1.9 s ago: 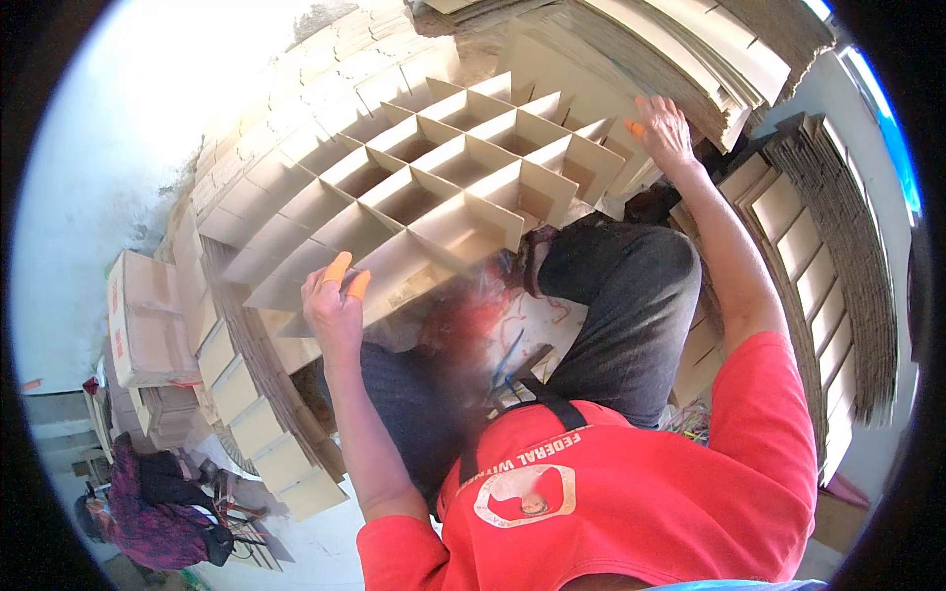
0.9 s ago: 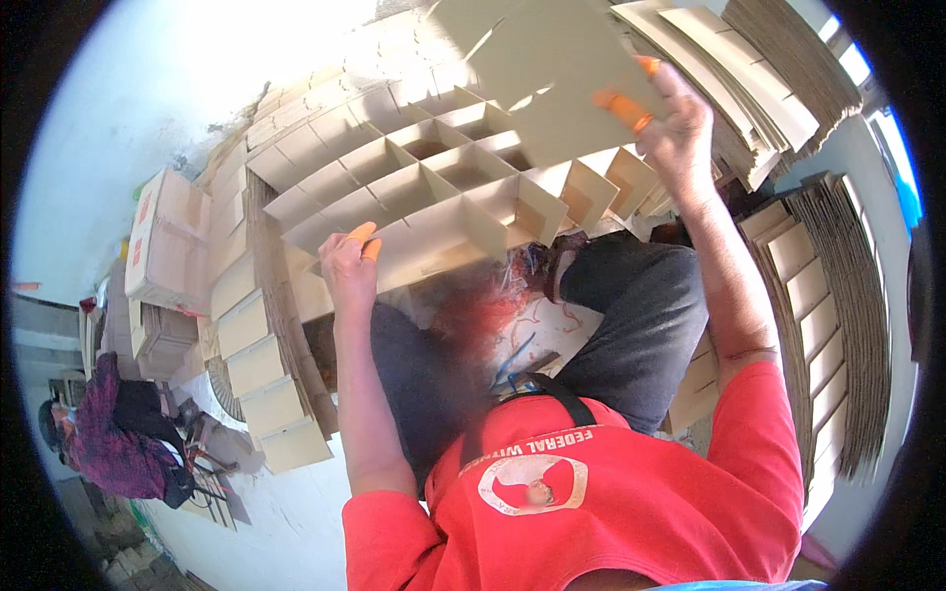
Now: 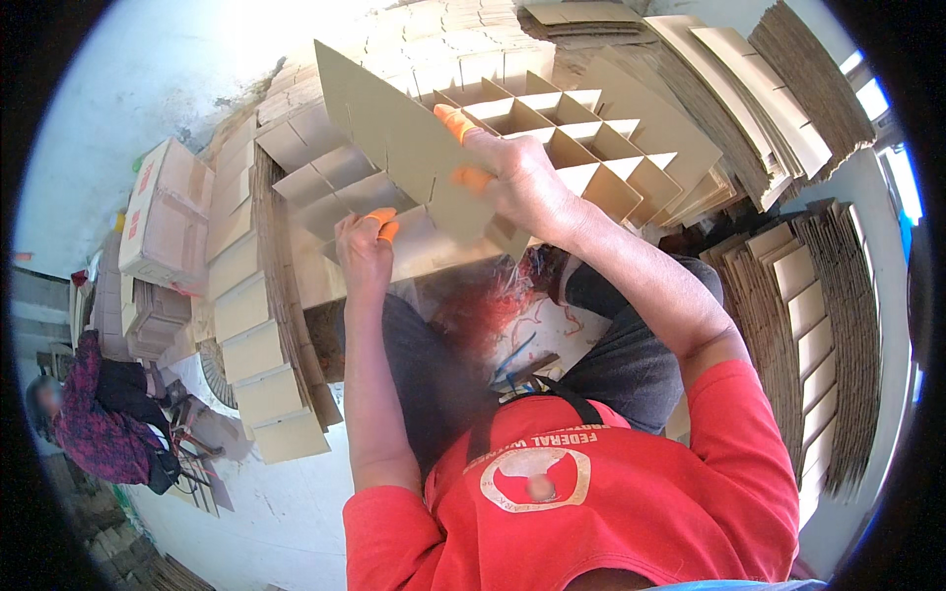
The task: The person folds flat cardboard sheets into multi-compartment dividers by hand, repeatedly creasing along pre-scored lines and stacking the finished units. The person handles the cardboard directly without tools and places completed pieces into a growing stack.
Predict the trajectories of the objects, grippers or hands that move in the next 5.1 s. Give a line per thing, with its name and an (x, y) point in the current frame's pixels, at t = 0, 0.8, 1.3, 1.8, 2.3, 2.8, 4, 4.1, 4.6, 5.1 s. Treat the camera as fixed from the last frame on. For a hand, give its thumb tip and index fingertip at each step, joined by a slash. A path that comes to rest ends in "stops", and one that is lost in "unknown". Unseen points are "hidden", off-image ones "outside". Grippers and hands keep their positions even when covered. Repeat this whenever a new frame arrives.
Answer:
assembled cardboard divider grid: (503, 136) (477, 145) (480, 154) (477, 158) (472, 167) (477, 173) (484, 178) (470, 181) (483, 150) (469, 142)
short slotted cardboard strip: (406, 145) (399, 158) (387, 152) (380, 156) (387, 185) (399, 187) (411, 207) (411, 207) hidden hidden
short slotted cardboard strip: hidden hidden hidden hidden (650, 104) (650, 104) (676, 80) (634, 76) (360, 160) (345, 185)
left hand: (395, 226)/(392, 210) (395, 227)/(392, 211) (395, 222)/(392, 207) (394, 227)/(394, 214) (331, 175)/(339, 166) (336, 157)/(343, 140) (340, 246)/(326, 222) (351, 250)/(332, 224) (360, 261)/(348, 241) (354, 256)/(349, 244)
right hand: (485, 174)/(459, 146) (463, 196)/(444, 176) (439, 205)/(424, 175) (451, 229)/(412, 188) (470, 250)/(432, 205) (472, 234)/(449, 195) (694, 103)/(708, 77) (671, 93)/(683, 54) (428, 171)/(410, 118) (401, 188)/(387, 162)

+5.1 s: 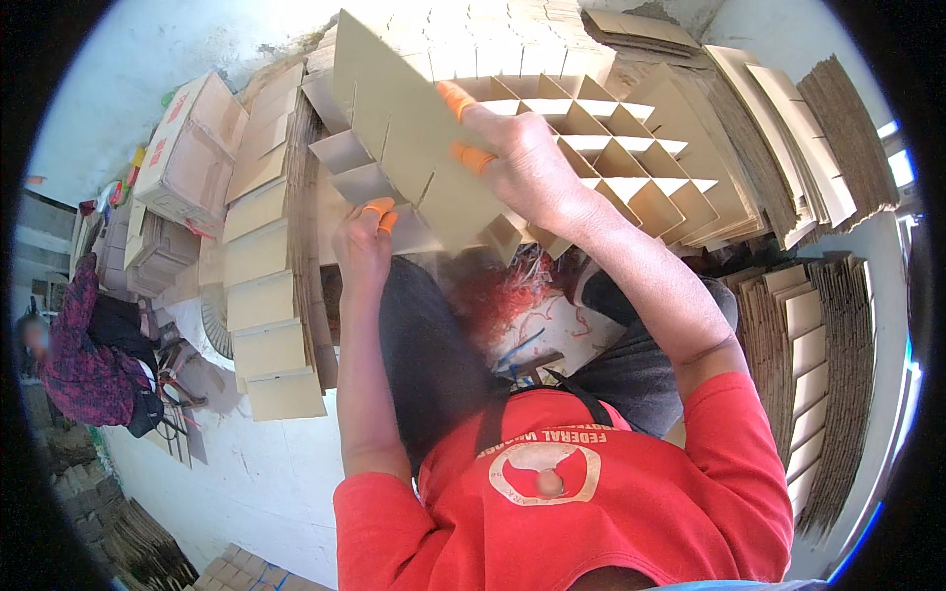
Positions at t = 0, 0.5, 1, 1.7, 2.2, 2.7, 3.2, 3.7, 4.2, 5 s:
assembled cardboard divider grid: (525, 126) (501, 140) (494, 149) (503, 152) (508, 138) (588, 168) (538, 163) (304, 101) (256, 249) (299, 181)
short slotted cardboard strip: (411, 136) (382, 133) (378, 152) (378, 158) (385, 171) hidden hidden hidden hidden hidden
short slotted cardboard strip: hidden hidden hidden hidden hidden (704, 150) (704, 150) (704, 150) (704, 150) (701, 125)
left hand: (388, 217)/(386, 204) (392, 214)/(389, 200) (393, 213)/(390, 203) (390, 210)/(387, 198) (400, 226)/(391, 182) (429, 180)/(443, 125) (434, 152)/(439, 140) (275, 211)/(272, 182) (271, 238)/(263, 239) (437, 149)/(429, 133)
right hand: (463, 152)/(454, 124) (431, 174)/(422, 144) (437, 183)/(424, 158) (419, 208)/(406, 173) (466, 161)/(473, 121) (521, 202)/(527, 145) (561, 197)/(557, 184) (693, 214)/(704, 186) (730, 222)/(738, 199) (734, 175)/(749, 172)

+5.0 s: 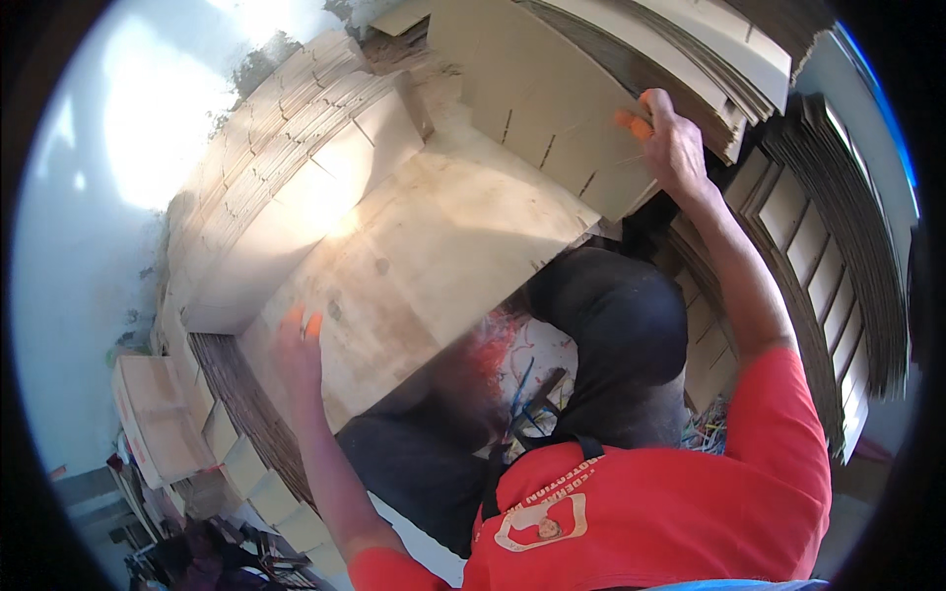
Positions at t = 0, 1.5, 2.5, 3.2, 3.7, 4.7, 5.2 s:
short slotted cardboard strip: (547, 103) (394, 96) (406, 88) (397, 110) (421, 102) (397, 113) (397, 109)
long slotted cardboard strip: (303, 222) (304, 240) (390, 217) (431, 267) (448, 265) (456, 272) (458, 269)
long slotted cardboard strip: hidden hidden (275, 226) (286, 250) (328, 227) (396, 233) (397, 231)
left hand: (315, 318)/(300, 306) (371, 160)/(372, 156) (355, 148)/(326, 131) (350, 162)/(355, 156) (406, 167)/(416, 153) (325, 154)/(321, 143) (326, 146)/(330, 141)
right hand: (626, 120)/(643, 103) (469, 131)/(447, 82) (482, 155)/(456, 117) (518, 189)/(481, 130) (526, 189)/(485, 135) (523, 207)/(488, 158) (528, 207)/(492, 157)

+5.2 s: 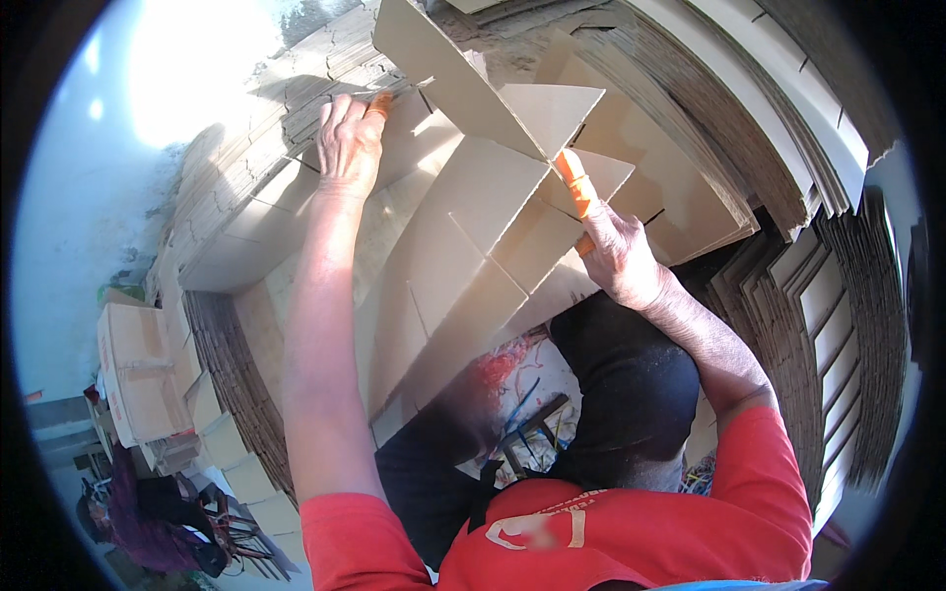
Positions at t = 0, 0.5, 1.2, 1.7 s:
short slotted cardboard strip: (476, 96) (479, 108) (538, 107) (553, 202)
long slotted cardboard strip: (498, 288) (499, 296) (529, 306) (511, 322)
long slotted cardboard strip: (443, 236) (448, 242) (494, 249) (492, 276)
long slotted cardboard strip: (307, 189) (317, 205) (405, 262) (478, 262)
left hand: (375, 117)/(380, 112) (392, 124)/(397, 118) (494, 143)/(493, 137) (426, 213)/(410, 180)
right hand: (587, 238)/(569, 179) (591, 238)/(570, 184) (640, 254)/(614, 195) (640, 216)/(621, 169)

